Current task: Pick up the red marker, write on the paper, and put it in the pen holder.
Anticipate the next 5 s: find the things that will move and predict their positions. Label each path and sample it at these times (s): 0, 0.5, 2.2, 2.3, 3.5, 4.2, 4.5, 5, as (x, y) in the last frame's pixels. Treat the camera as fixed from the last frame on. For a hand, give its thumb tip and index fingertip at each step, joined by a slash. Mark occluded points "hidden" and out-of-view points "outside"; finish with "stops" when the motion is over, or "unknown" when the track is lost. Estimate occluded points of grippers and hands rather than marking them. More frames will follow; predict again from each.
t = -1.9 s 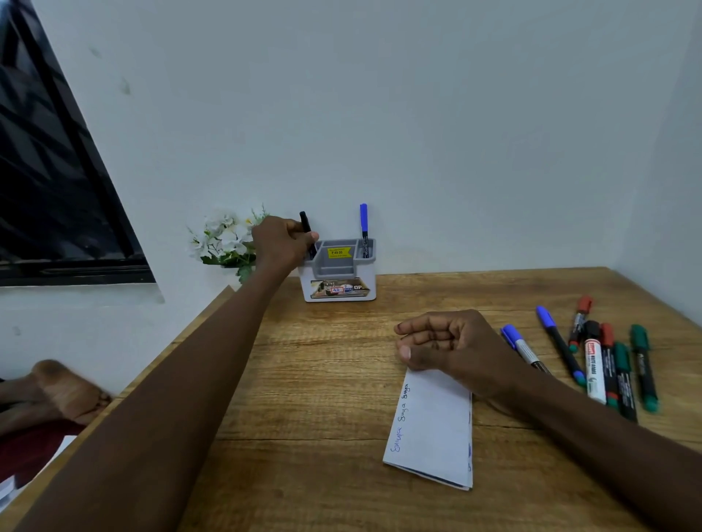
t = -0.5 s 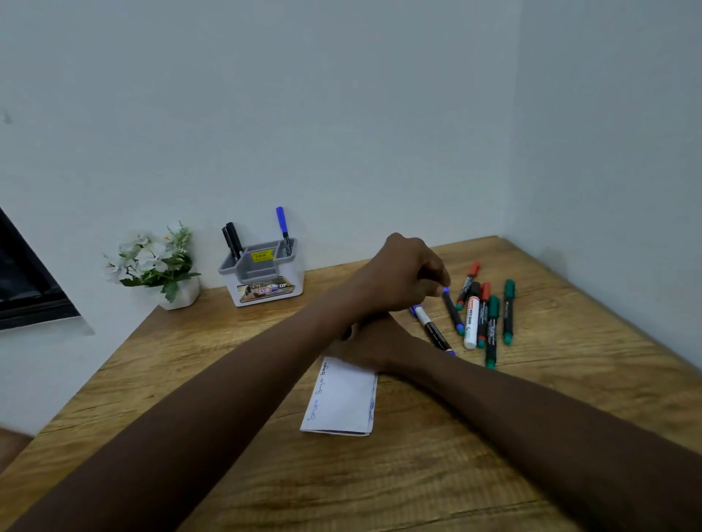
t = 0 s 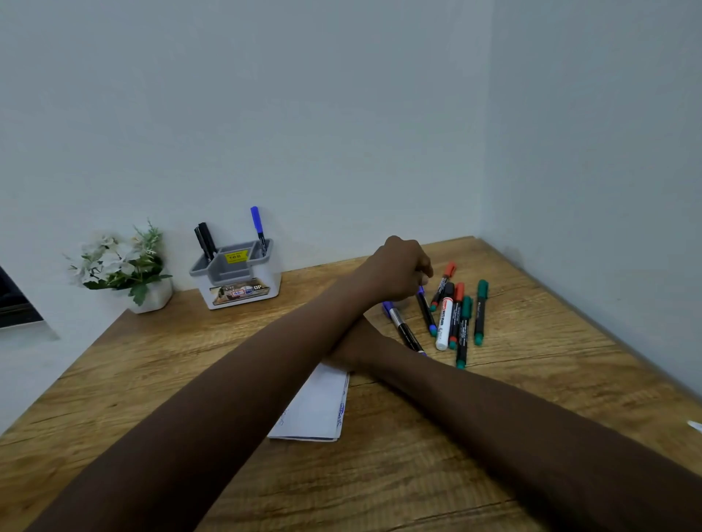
red-capped marker: (442, 286) (442, 286) (319, 308) (318, 307) (340, 298) (323, 312) stops
folded white paper: (316, 403) (316, 403) (316, 403) (316, 403) (316, 388) (302, 399) stops
left hand: (414, 278)/(425, 273) (419, 281)/(447, 274) (290, 312)/(300, 326) (295, 316)/(299, 331) (298, 396)/(298, 340) (286, 394)/(295, 338) stops
right hand: (310, 339)/(314, 318) (328, 348)/(326, 325) (297, 280)/(320, 326) (298, 276)/(330, 318) (310, 311)/(308, 315) (292, 350)/(295, 355) stops

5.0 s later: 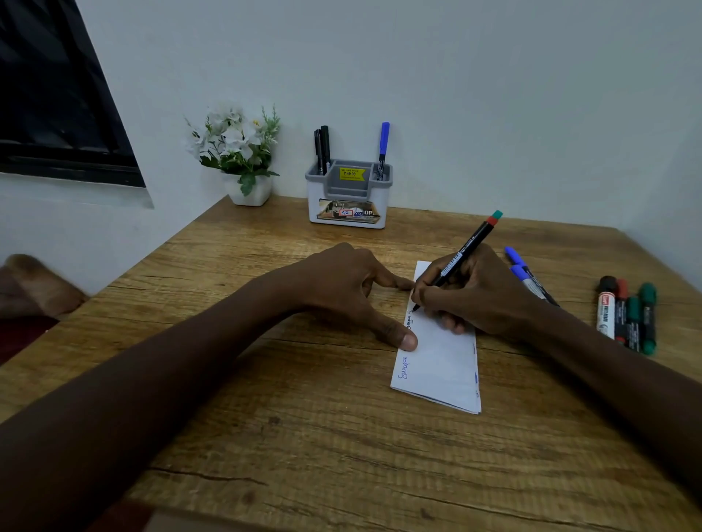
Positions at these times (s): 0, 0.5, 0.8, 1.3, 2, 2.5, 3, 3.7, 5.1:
red-capped marker: (458, 259) (457, 258) (457, 257) (457, 255) (459, 252) (460, 252) (461, 251) (479, 240) (422, 239)
left hand: (411, 332)/(418, 279) (412, 333)/(417, 280) (412, 334)/(417, 281) (410, 333)/(414, 282) (413, 334)/(417, 282) (407, 308)/(406, 264) (350, 257)/(381, 266) (392, 270)/(400, 258) (409, 230)/(403, 232)
right hand: (418, 291)/(420, 297) (418, 287)/(420, 294) (418, 286)/(420, 293) (417, 284)/(419, 291) (420, 282)/(421, 289) (421, 283)/(422, 289) (420, 283)/(422, 290) (463, 234)/(443, 244) (426, 257)/(426, 238)

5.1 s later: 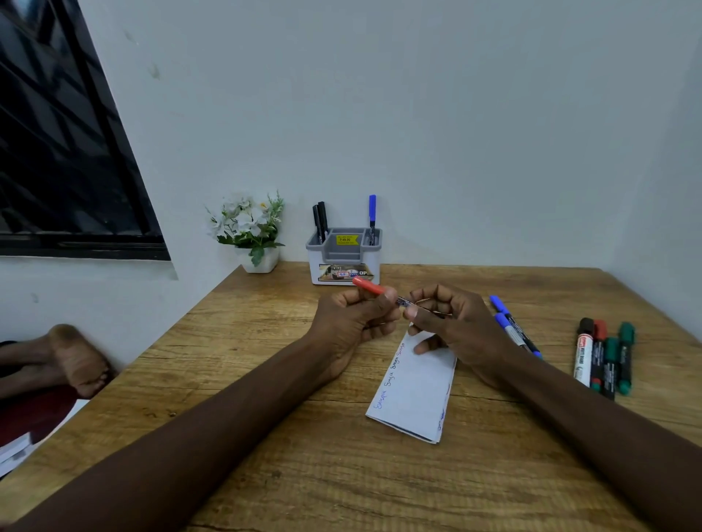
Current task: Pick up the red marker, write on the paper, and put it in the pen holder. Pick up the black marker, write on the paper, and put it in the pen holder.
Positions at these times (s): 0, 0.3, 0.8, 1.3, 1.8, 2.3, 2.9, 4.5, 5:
red-capped marker: (399, 301) (344, 229) (330, 212) (352, 210) (359, 218) stops
red-capped marker: (598, 354) (598, 354) (598, 354) (598, 354) (598, 354) (598, 354) (598, 354) (574, 361) (580, 358)
white marker with black cap: (584, 353) (584, 353) (584, 353) (584, 353) (584, 353) (584, 353) (584, 353) (562, 357) (555, 352)
green-capped marker: (610, 369) (610, 369) (610, 369) (610, 369) (610, 369) (610, 369) (610, 369) (593, 373) (607, 367)
left hand: (391, 292)/(389, 292) (340, 229)/(337, 223) (329, 208)/(324, 202) (357, 215)/(353, 221) (363, 225)/(356, 226) (357, 219)/(343, 216) (423, 264)/(418, 255) (543, 323)/(588, 335) (552, 323)/(571, 326)
right hand: (408, 314)/(408, 297) (410, 327)/(415, 297) (406, 330)/(408, 309) (406, 330)/(406, 310) (405, 330)/(407, 312) (405, 331)/(407, 313) (405, 332)/(406, 315) (454, 329)/(448, 309) (453, 338)/(447, 319)

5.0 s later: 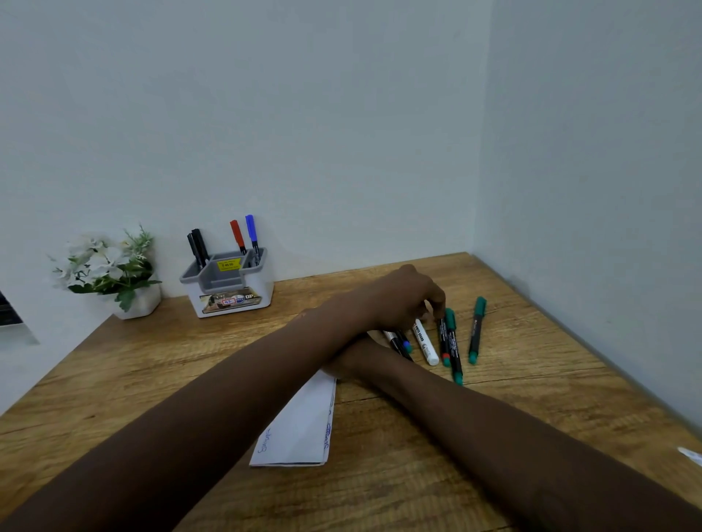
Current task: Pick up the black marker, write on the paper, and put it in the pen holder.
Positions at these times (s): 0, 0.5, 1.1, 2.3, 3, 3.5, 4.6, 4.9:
red-capped marker: (443, 338) (449, 334) (376, 270) (322, 318) (331, 303) (305, 324) stops
left hand: (420, 311)/(436, 310) (425, 313)/(453, 309) (355, 273)/(368, 267) (280, 369)/(281, 344) (295, 393)/(300, 335) (280, 408)/(297, 335) stops
right hand: (333, 346)/(331, 327) (347, 341)/(355, 324) (286, 357)/(287, 343) (327, 294)/(305, 311) (308, 312)/(303, 321) (288, 352)/(289, 358) stops

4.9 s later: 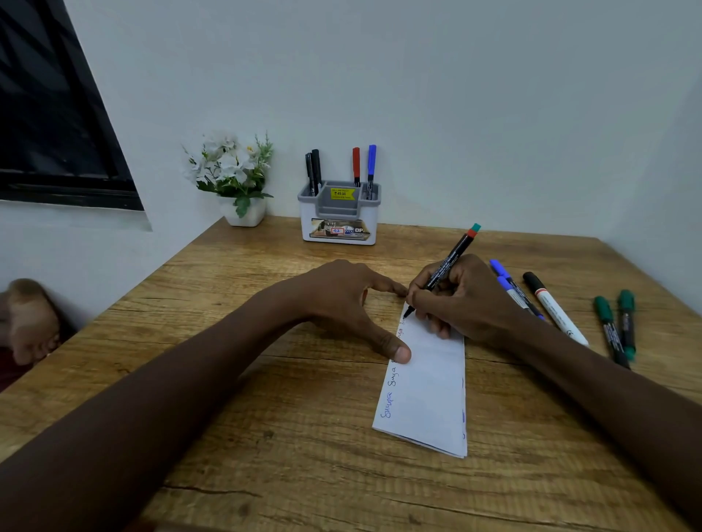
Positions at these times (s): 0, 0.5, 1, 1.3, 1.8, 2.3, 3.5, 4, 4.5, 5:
red-capped marker: (443, 270) (443, 268) (444, 267) (443, 266) (442, 266) (456, 255) (424, 276) (422, 257) (317, 161) (343, 158)
left hand: (412, 345)/(419, 279) (409, 346)/(418, 280) (409, 347)/(416, 280) (407, 346)/(416, 280) (409, 345)/(415, 282) (409, 284)/(398, 291) (398, 289)/(404, 273) (391, 256)/(389, 251) (308, 167)/(302, 156) (343, 158)/(339, 155)
right hand: (413, 293)/(414, 300) (413, 290)/(415, 300) (413, 290)/(414, 298) (413, 287)/(413, 295) (413, 291)/(413, 298) (418, 280)/(421, 277) (416, 283)/(419, 284) (421, 270)/(420, 256) (410, 287)/(407, 272) (408, 287)/(406, 279)

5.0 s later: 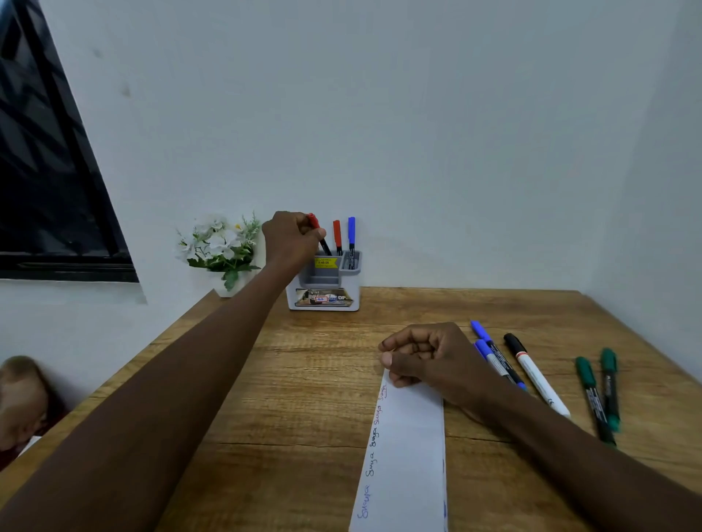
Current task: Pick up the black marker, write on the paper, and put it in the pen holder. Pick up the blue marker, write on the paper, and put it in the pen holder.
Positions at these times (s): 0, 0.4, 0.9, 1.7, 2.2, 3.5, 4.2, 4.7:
red-capped marker: (338, 238) (338, 238) (333, 239) (321, 243) (312, 247) stops
red-capped marker: (320, 235) (326, 236) (327, 238) (316, 244) (309, 248) stops
blue-capped marker: (497, 354) (497, 354) (497, 354) (497, 354) (497, 354) (507, 347) (425, 342) (437, 342)
left hand: (323, 232)/(319, 229) (326, 243)/(320, 239) (322, 244)/(319, 238) (323, 251)/(325, 250) (422, 289)/(423, 283) (462, 309)/(482, 314) (395, 336)/(386, 359) (406, 348)/(356, 371)
right hand: (384, 361)/(383, 351) (383, 361)/(383, 352) (383, 359)/(383, 352) (383, 361)/(382, 353) (383, 358)/(382, 359) (390, 364)/(397, 361) (412, 300)/(404, 362) (403, 319)/(401, 357)

